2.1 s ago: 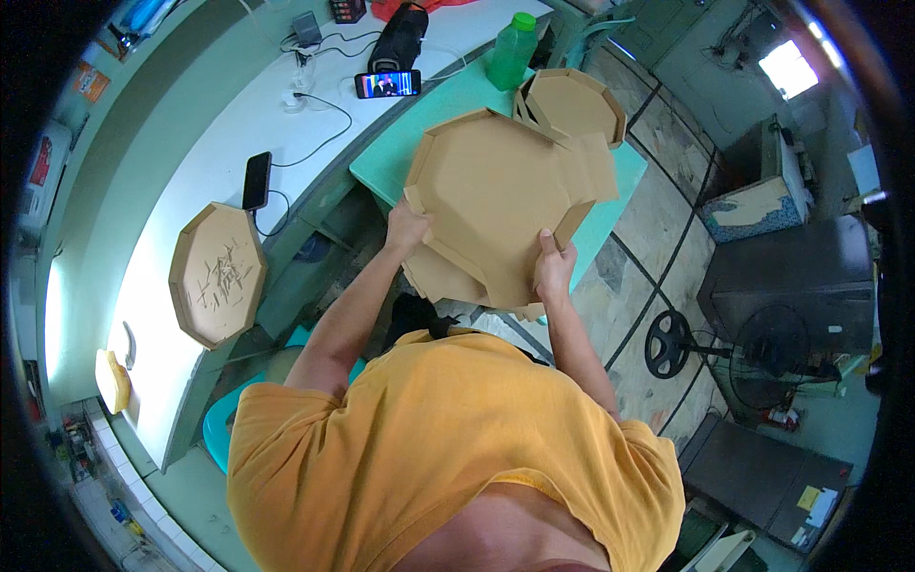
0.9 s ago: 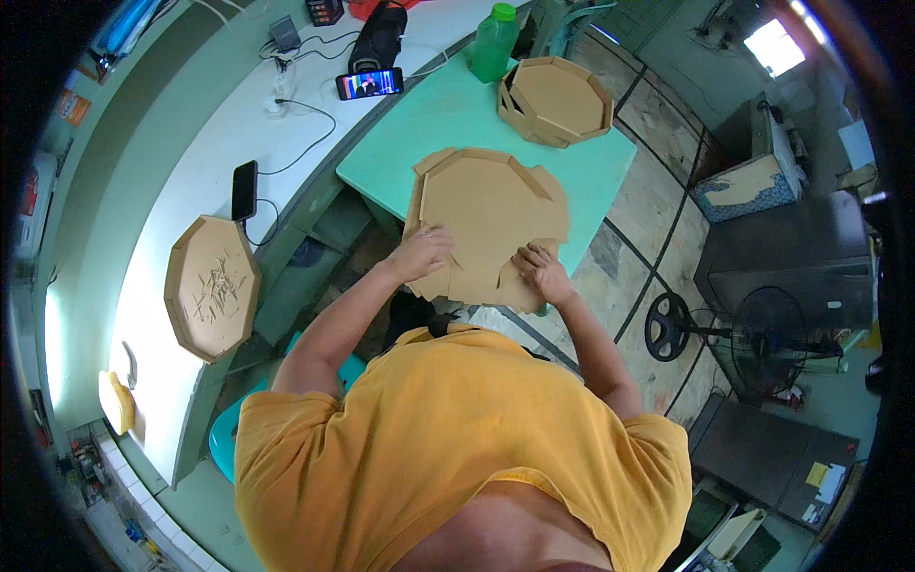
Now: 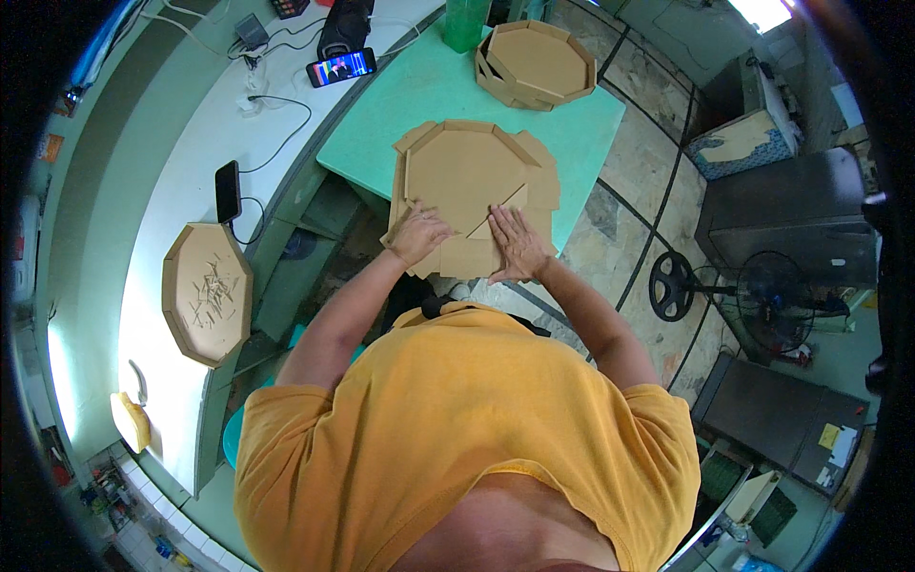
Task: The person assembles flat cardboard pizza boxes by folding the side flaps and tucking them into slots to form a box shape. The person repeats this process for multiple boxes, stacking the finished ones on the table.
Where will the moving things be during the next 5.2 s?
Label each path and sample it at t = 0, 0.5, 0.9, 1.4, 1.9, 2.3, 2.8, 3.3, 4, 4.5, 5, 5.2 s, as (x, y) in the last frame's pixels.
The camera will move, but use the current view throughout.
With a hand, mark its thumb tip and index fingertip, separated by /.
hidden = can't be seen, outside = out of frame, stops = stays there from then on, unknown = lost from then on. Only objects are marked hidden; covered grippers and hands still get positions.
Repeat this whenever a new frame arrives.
octagonal cardboard pizza box: (466, 189) (467, 183) (467, 179) (468, 175) (432, 153) (458, 170) (478, 177) stops
left hand: (448, 239)/(447, 230) (446, 245)/(447, 226) (453, 233)/(449, 220) (450, 240)/(446, 229) (412, 209)/(417, 209) (410, 201)/(410, 192) (408, 184)/(413, 180) (277, 216)/(282, 208) (449, 229)/(448, 223) (453, 230)/(452, 226) (450, 238)/(455, 225) (449, 243)/(453, 226)
right hand: (491, 280)/(494, 215) (493, 245)/(502, 218) (483, 228)/(489, 218) (484, 239)/(487, 232) (439, 236)/(438, 217) (513, 189)/(515, 172) (532, 195)/(530, 189) (525, 201)/(523, 197) (513, 236)/(506, 227) (504, 238)/(499, 227) (486, 278)/(500, 226) (491, 255)/(503, 227)

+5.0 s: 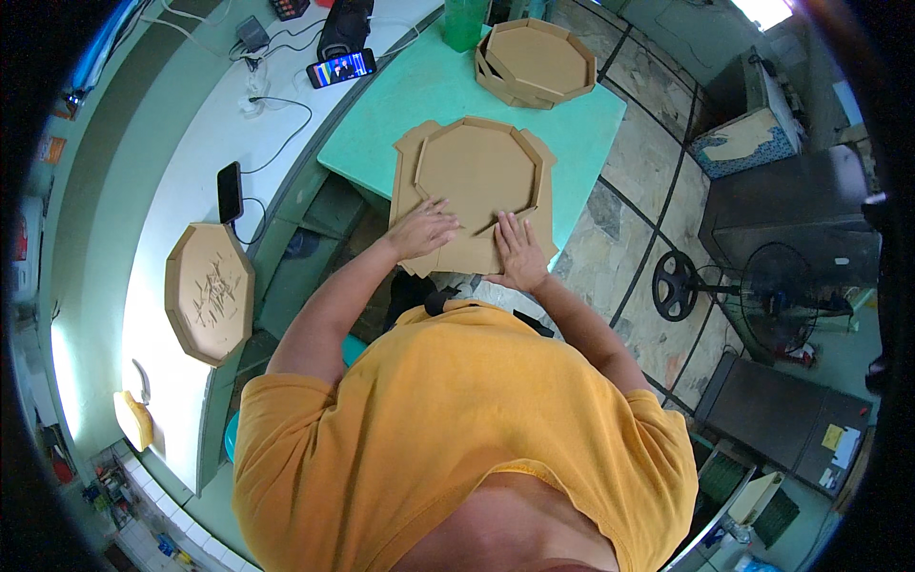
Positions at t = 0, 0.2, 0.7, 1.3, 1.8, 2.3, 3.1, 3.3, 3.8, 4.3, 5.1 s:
octagonal cardboard pizza box: (478, 177) (479, 177) (477, 175) (448, 136) (470, 148) (484, 168) (539, 55) stops
octagonal cardboard pizza box: (440, 259) (440, 259) (440, 259) (440, 259) (440, 259) (440, 259) (440, 259) (440, 259) (499, 189) (637, 147) (204, 231)
left hand: (450, 237)/(455, 224) (449, 242)/(453, 225) (455, 230)/(455, 219) (430, 203)/(428, 204) (417, 187)/(414, 173) (405, 181)/(415, 177) (229, 246)/(229, 249) (363, 207)/(364, 195) (408, 198)/(408, 186) (411, 165)/(413, 151) (397, 136)/(349, 101)
right hand: (486, 277)/(500, 225) (491, 254)/(503, 226) (487, 237)/(491, 227) (456, 221)/(452, 207) (528, 183)/(542, 158) (557, 191)/(544, 189) (600, 86)/(596, 94) (568, 157)/(565, 167) (535, 220)/(548, 214) (557, 175)/(568, 161) (580, 171)/(577, 157)

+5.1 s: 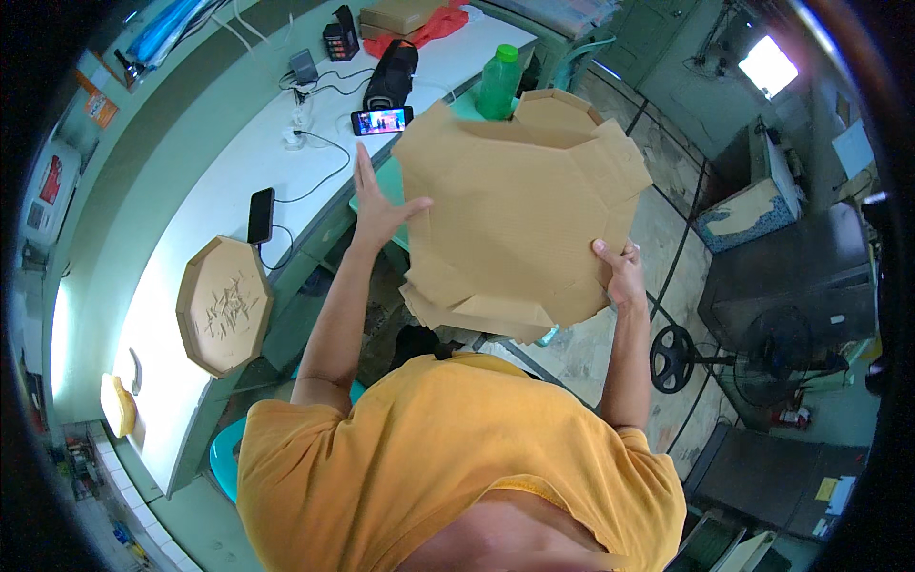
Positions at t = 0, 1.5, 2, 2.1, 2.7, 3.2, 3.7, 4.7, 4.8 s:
octagonal cardboard pizza box: (515, 214) (497, 252) (495, 251) (496, 251) (495, 241) (491, 239) (445, 209) (496, 243) (483, 249)
left hand: (432, 195)/(395, 156) (454, 288)/(453, 283) (460, 292)/(460, 284) (459, 296)/(461, 286) (465, 289)/(465, 277) (463, 294)/(459, 285) (426, 275)/(426, 268) (421, 245)/(426, 243) (412, 250)/(417, 250)
right hand: (588, 243)/(586, 230) (514, 290)/(511, 282) (493, 338)/(505, 287) (492, 339)/(505, 286) (494, 293)/(500, 285) (490, 303)/(494, 299) (456, 289)/(461, 267) (535, 272)/(534, 265) (528, 273)/(525, 268)

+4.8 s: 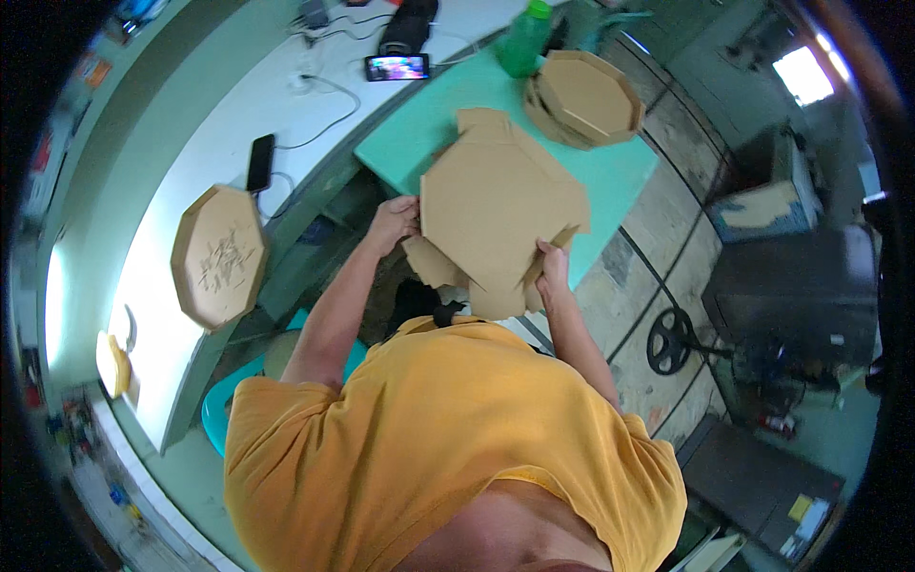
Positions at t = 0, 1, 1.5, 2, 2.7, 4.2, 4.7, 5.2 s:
octagonal cardboard pizza box: (499, 210) (504, 214) (501, 213) (503, 215) (503, 201) (513, 194) (506, 215) (497, 213)
left hand: (420, 204)/(425, 204) (453, 254)/(461, 240) (467, 254)/(465, 252) (459, 273)/(465, 254) (468, 258)/(468, 247) (439, 191)/(439, 183) (312, 209)/(316, 194) (349, 200)/(352, 194)
right hand: (541, 238)/(538, 233) (528, 270)/(527, 258) (516, 266)/(511, 250) (498, 298)/(513, 254) (497, 269)/(504, 258) (563, 228)/(563, 221) (533, 241)/(529, 237) (540, 268)/(539, 255)

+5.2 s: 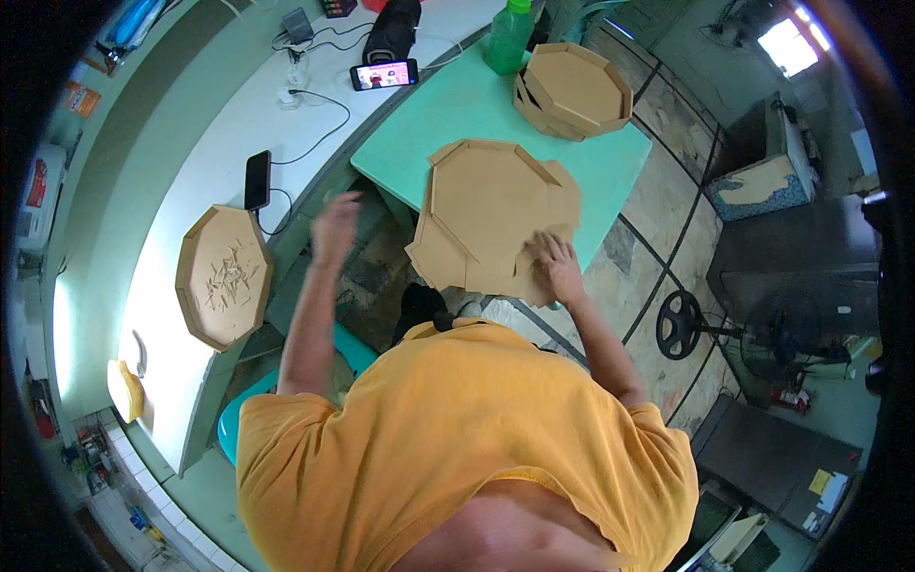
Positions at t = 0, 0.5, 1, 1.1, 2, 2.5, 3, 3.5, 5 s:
octagonal cardboard pizza box: (496, 212) (497, 211) (497, 211) (496, 211) (500, 184) (468, 151) (500, 190) (500, 203) (493, 203)
left hand: (348, 210)/(350, 204) (466, 255)/(465, 252) (471, 263)/(474, 251) (469, 269)/(472, 252) (466, 242)/(463, 232) (430, 204)/(431, 198) (447, 206)/(443, 190) (407, 208)/(412, 199) (464, 254)/(465, 247)
right hand: (542, 262)/(541, 249) (515, 242)/(516, 238) (507, 297)/(516, 244) (507, 288)/(518, 245) (503, 253)/(503, 242) (480, 231)/(487, 204) (558, 214)/(565, 202) (558, 214)/(552, 211) (504, 273)/(509, 250)

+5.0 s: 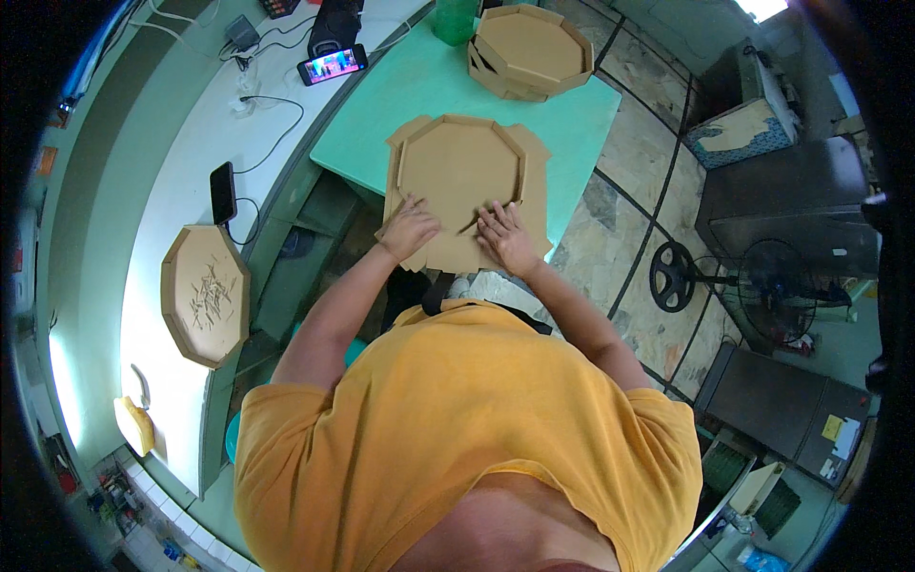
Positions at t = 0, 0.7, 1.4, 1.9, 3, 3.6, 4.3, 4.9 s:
octagonal cardboard pizza box: (459, 176) (458, 172) (438, 166) (421, 146) (466, 168) (539, 23) (549, 31) (549, 31)
flat cardboard pizza box blank: (436, 257) (436, 257) (436, 257) (436, 257) (436, 257) (436, 257) (468, 198) (470, 183)
left hand: (437, 232)/(437, 225) (443, 219)/(438, 209) (433, 225)/(425, 218) (406, 199)/(409, 200) (393, 187)/(402, 183) (186, 290)/(181, 286) (402, 190)/(404, 185) (396, 180)/(398, 172)
right hand: (480, 246)/(482, 222) (474, 217)/(481, 214) (469, 227)/(470, 220) (439, 227)/(439, 201) (542, 182)/(538, 180) (594, 50)/(590, 60) (533, 210)/(543, 206) (545, 195)/(553, 190)

